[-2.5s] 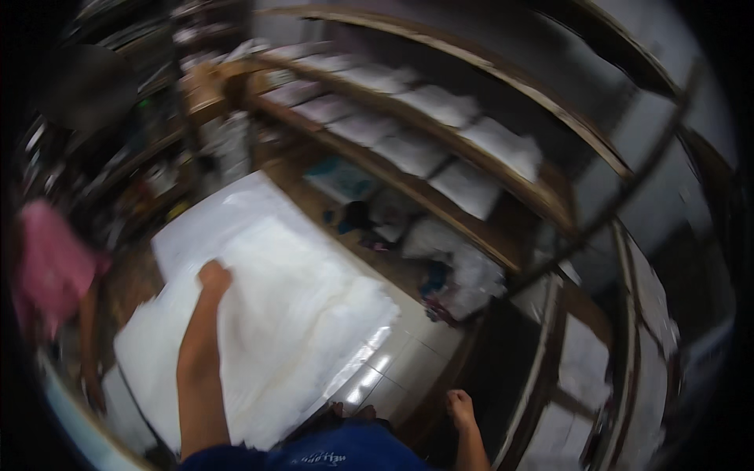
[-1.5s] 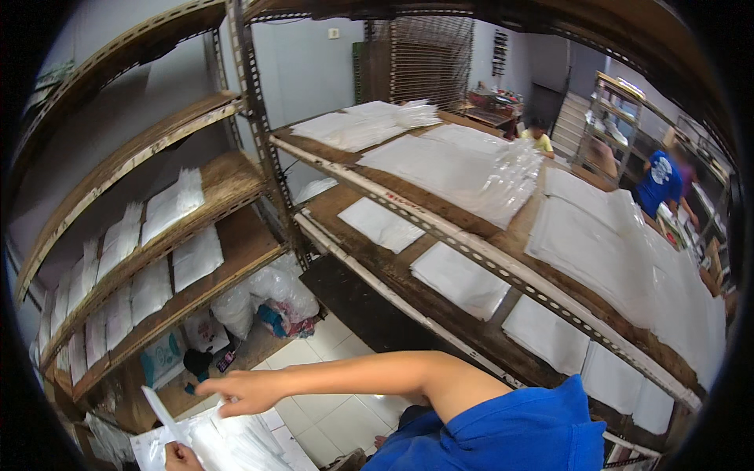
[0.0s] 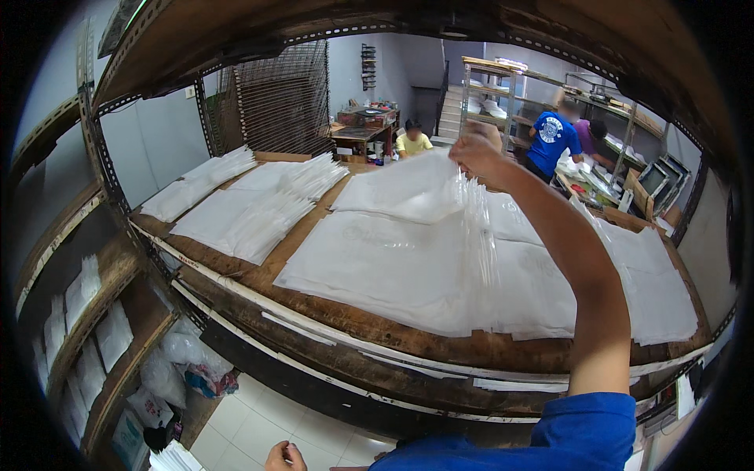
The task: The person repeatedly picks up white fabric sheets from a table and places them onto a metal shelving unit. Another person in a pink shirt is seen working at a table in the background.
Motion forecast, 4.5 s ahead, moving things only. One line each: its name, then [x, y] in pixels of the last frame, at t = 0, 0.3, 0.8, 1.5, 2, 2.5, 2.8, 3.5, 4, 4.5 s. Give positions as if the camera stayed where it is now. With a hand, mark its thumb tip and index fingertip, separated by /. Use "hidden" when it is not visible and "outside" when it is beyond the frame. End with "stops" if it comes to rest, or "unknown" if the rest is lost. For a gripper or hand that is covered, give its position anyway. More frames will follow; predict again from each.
left hand: [288, 446]/[285, 443] [292, 445]/[287, 442] [296, 454]/[291, 450] outside outside outside outside unknown
right hand: [449, 156]/[451, 158] [448, 174]/[453, 176] [421, 152]/[427, 150] outside [230, 433]/[237, 433] [358, 418]/[363, 415] [352, 426]/[358, 424] [342, 440]/[344, 435] [373, 424]/[374, 422] [360, 439]/[362, 436]

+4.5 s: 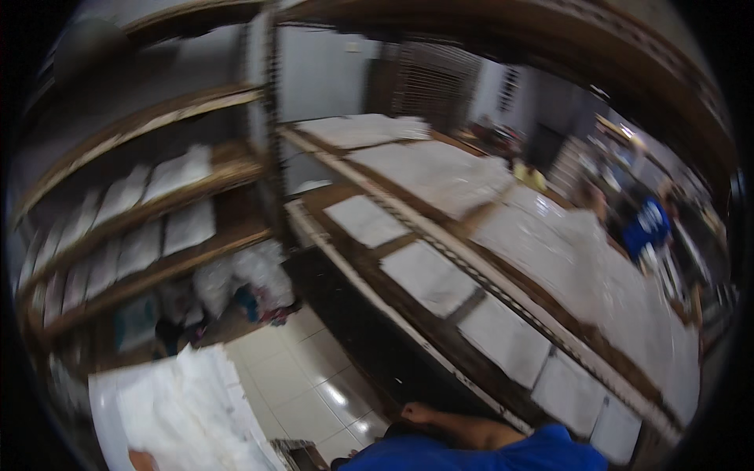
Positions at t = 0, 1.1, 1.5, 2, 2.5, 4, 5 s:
translucent white printed sheet: [171, 436] [319, 296] [542, 189] [551, 251] [551, 258] stops
left hand: [138, 443]/[132, 442] [292, 394]/[289, 381] [335, 386]/[334, 377] [456, 316]/[459, 303] [465, 329]/[466, 318] outside outside
right hand: [404, 415]/[406, 414] [325, 249]/[320, 248] [606, 195]/[604, 197] [612, 258]/[613, 258] [626, 228]/[626, 229] [395, 403]/[398, 401] [405, 407]/[408, 405]

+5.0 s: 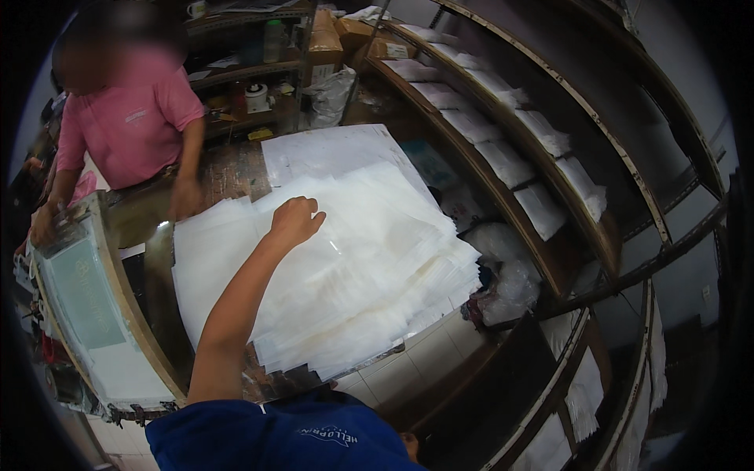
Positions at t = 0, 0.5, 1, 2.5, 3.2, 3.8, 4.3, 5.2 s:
translucent white printed sheet: [328, 241] [340, 265] [376, 226] hidden hidden hidden hidden hidden
left hand: [319, 218]/[310, 214] [323, 241]/[318, 225] [373, 231]/[375, 219] [360, 451]/[363, 443] [357, 452]/[362, 443] [357, 453]/[362, 444] [361, 460]/[366, 451] [364, 371]/[367, 360]
right hand: [399, 433]/[399, 434] [388, 440]/[387, 441] [421, 407]/[420, 405] unknown

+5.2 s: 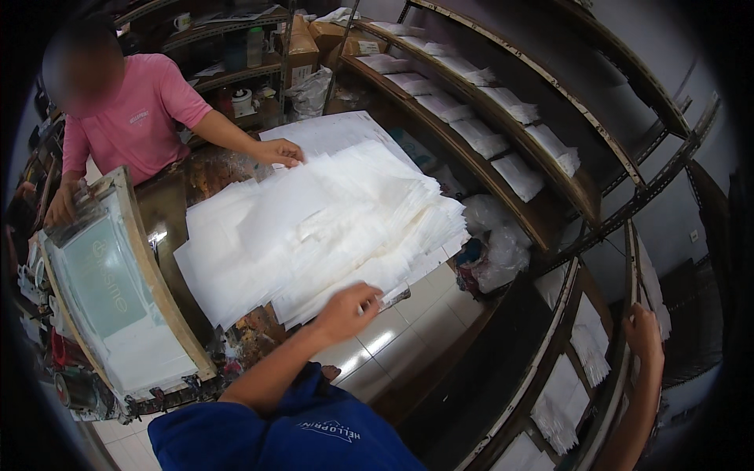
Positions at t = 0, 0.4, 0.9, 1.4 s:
translucent white printed sheet: [304, 208] [353, 216] [356, 227] [446, 172]
left hand: [378, 302]/[379, 293] [345, 198]/[341, 191] [343, 191]/[334, 189] [428, 192]/[427, 186]
right hand: [631, 319]/[635, 316] [628, 331]/[632, 323] [622, 348]/[627, 340] [575, 308]/[580, 292]

